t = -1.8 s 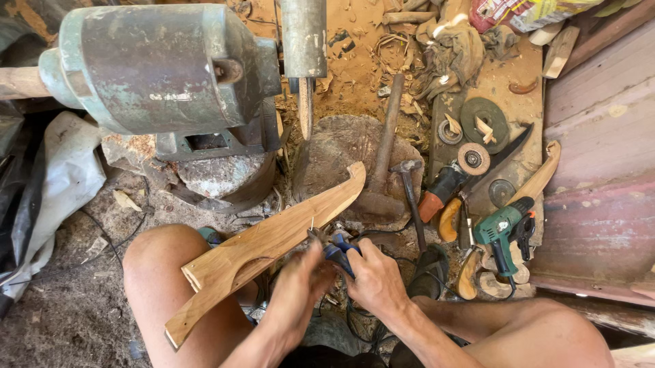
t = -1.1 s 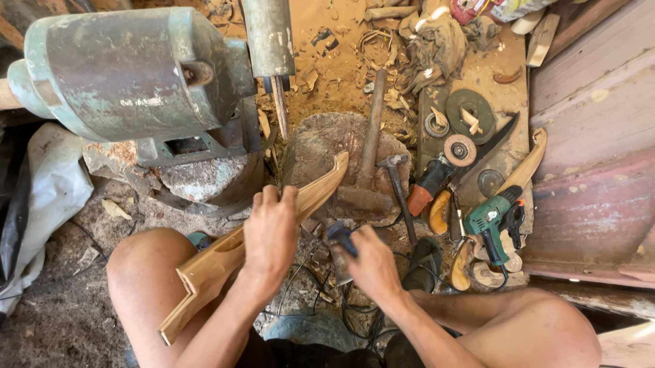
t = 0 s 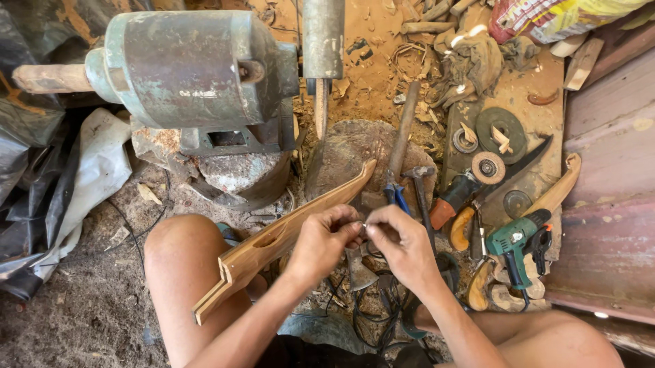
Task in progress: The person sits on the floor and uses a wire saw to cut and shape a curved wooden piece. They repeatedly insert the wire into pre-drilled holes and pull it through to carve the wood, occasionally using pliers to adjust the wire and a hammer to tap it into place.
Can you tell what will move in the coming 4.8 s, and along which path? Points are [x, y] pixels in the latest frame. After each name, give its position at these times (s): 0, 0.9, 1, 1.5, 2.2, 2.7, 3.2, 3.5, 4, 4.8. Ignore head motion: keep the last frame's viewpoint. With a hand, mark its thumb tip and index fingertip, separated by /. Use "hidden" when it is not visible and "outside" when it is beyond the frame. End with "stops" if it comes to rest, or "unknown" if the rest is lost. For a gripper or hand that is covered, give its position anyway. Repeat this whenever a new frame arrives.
long curved wooden sheath with an oval cutout: [285, 232] [374, 183] [385, 178] [402, 192] [384, 203] [354, 225] [413, 211] [412, 202] stops
short metal wire pin: [364, 225] [406, 212] [406, 207] [413, 213] [415, 205] [425, 197] [395, 247] [386, 252] [388, 260] [388, 260]
left hand: [357, 223]/[362, 215] [352, 244]/[350, 218] [362, 249]/[368, 219] [387, 234]/[396, 204] [389, 225]/[393, 201] [378, 240]/[389, 208] [384, 217]/[397, 228] [382, 210]/[393, 224] [389, 218]/[397, 231] [388, 219]/[396, 230]
right hand: [371, 228]/[370, 222] [426, 209]/[427, 193] [418, 215]/[416, 198] [422, 223]/[415, 227] [424, 215]/[412, 221] [426, 206]/[419, 213] [402, 248]/[396, 247] [391, 262]/[392, 257] [396, 273]/[387, 268] [395, 274]/[395, 266]

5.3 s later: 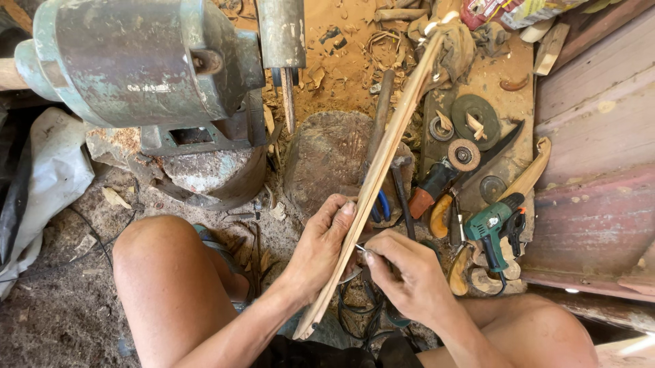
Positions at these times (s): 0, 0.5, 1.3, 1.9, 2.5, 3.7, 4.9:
long curved wooden sheath with an oval cutout: [372, 186] [369, 178] [375, 187] [338, 190] [325, 176] [327, 157] [327, 157]
long bent metal wire: hidden hidden hidden hidden hidden [387, 285] [360, 232]
left hand: [351, 207]/[364, 213] [345, 209]/[358, 204] [352, 218]/[367, 215] [325, 200]/[335, 203] [325, 223]/[307, 185] [324, 204]/[331, 201] [330, 216]/[336, 216]
right hand: [370, 259]/[368, 258] [369, 261]/[372, 255] [366, 263]/[379, 275] [362, 249]/[365, 243] [295, 286]/[288, 278] [356, 225]/[349, 227] [355, 226]/[350, 234]

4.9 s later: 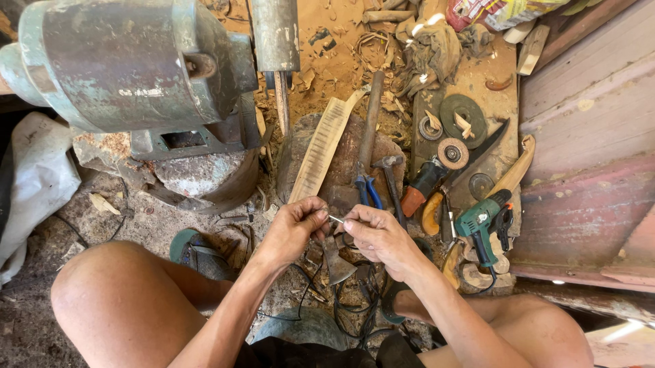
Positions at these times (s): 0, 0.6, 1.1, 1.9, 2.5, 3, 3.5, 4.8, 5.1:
long curved wooden sheath with an oval cutout: [318, 155] [318, 172] [356, 180] [349, 197] [360, 166] [364, 159] [370, 136] [376, 161] [344, 190]
long bent metal wire: [353, 229] [374, 229] [351, 248] [389, 218] [363, 326] [363, 324] [367, 317] [366, 271] [355, 253]
left hand: [323, 214]/[329, 214] [308, 203]/[310, 199] [320, 201]/[338, 215] [328, 212]/[346, 209] [330, 212]/[345, 199] [329, 215]/[343, 198] [331, 212]/[342, 190] [345, 230]/[348, 206] [326, 214]/[339, 214]
right hand: [348, 223]/[344, 231] [364, 228]/[360, 226] [345, 250]/[343, 235] [355, 261]/[350, 250] [366, 261]/[371, 286] [362, 266]/[368, 287] [361, 266]/[371, 279] [365, 274]/[374, 267] [361, 253]/[375, 269]

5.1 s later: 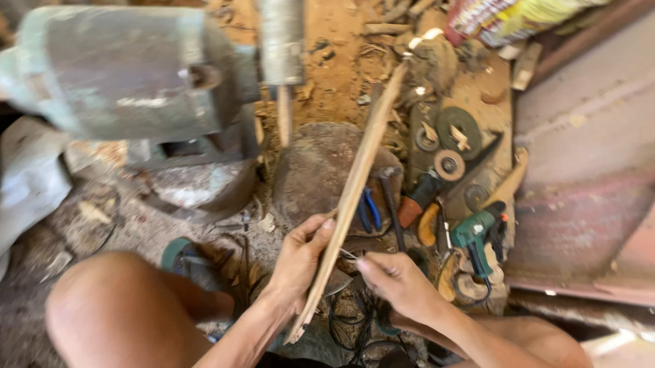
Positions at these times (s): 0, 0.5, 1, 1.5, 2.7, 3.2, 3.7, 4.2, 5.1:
long curved wooden sheath with an oval cutout: [350, 199] [355, 206] [306, 173] [314, 192] [315, 176] [312, 180] stops
green electric drill: [474, 230] [474, 230] [474, 230] [478, 224] [439, 238] [359, 269] [360, 265] stops
left hand: [331, 223]/[343, 223] [339, 218]/[346, 224] [294, 197]/[313, 211] [303, 232]/[305, 225] [283, 222]/[278, 216] [277, 223]/[275, 218] [277, 224]/[278, 220] [275, 230]/[279, 222] [277, 232]/[279, 217]
right hand: [365, 263]/[379, 279] [357, 256]/[366, 270] [365, 261]/[370, 278] [467, 239]/[490, 223] [420, 271]/[422, 235] [354, 304]/[350, 276] [356, 298]/[349, 275] [355, 298]/[352, 283] [354, 295]/[352, 282]

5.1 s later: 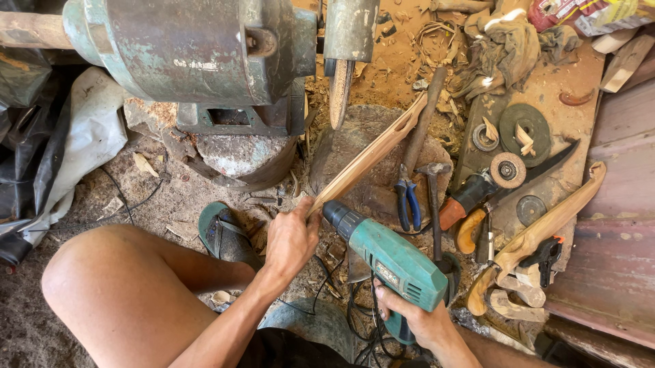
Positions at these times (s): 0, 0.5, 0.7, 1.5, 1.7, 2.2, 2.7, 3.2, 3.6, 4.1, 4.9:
long curved wooden sheath with an oval cutout: [353, 171] [353, 173] [353, 171] [338, 186] [343, 180] [342, 178] [358, 189] [359, 187] [362, 203] [359, 191] [360, 203]
long bent metal wire: [391, 263] [391, 263] [391, 263] [391, 263] [391, 263] [391, 263] [390, 260] [389, 257] [383, 254] [458, 274] [455, 280]
green electric drill: [394, 263] [392, 264] [393, 266] [522, 234] [513, 237] [500, 242] stops
left hand: [310, 215]/[313, 200] [309, 216]/[314, 206] [310, 213]/[314, 206] [311, 214]/[308, 210] [309, 215]/[308, 211] [313, 215]/[312, 212] [318, 212]/[333, 217] [325, 220]/[342, 214] [327, 220]/[343, 224] [327, 219]/[346, 217] [326, 218]/[342, 226]
right hand: [379, 292]/[378, 278] [376, 295]/[375, 279] [378, 298]/[377, 279] [494, 260]/[532, 232] [489, 262]/[526, 237] [471, 279]/[474, 261] [370, 304]/[371, 300] [382, 260]/[379, 250] [372, 257]/[370, 244] stops

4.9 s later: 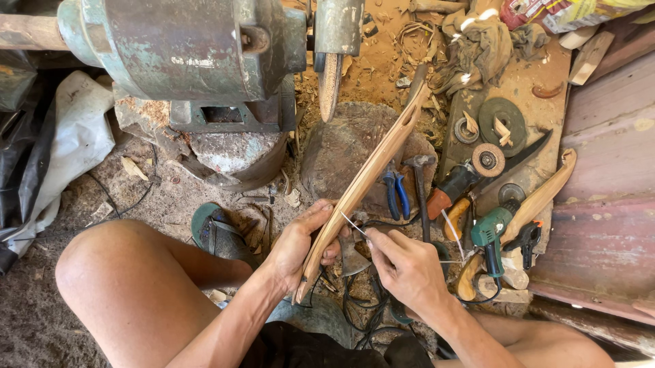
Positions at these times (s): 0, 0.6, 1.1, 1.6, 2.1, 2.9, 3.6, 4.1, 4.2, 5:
long curved wooden sheath with an oval cutout: [359, 190] [360, 173] [342, 183] [369, 196] [350, 180] [378, 175] [378, 178] [377, 181] [380, 177] [395, 170]
long bent metal wire: [452, 261] [458, 250] [401, 240] [424, 245] [409, 253] [373, 238] [365, 244] [361, 243] [362, 244] [367, 261]
left hand: [326, 207]/[343, 214] [342, 215]/[346, 207] [341, 213]/[330, 196] [364, 244]/[351, 211] [347, 241]/[342, 202] [353, 233]/[356, 216] [351, 232]/[347, 196] [343, 242]/[343, 209] [344, 241]/[344, 208] [349, 228]/[358, 224]
right hand: [373, 247]/[368, 233] [372, 247]/[366, 230] [389, 236]/[389, 229] [446, 188]/[447, 182] [418, 198]/[421, 190] [369, 243]/[366, 234] [367, 254]/[370, 251] [365, 249]/[365, 256] [368, 247]/[366, 258] [375, 255]/[367, 267]

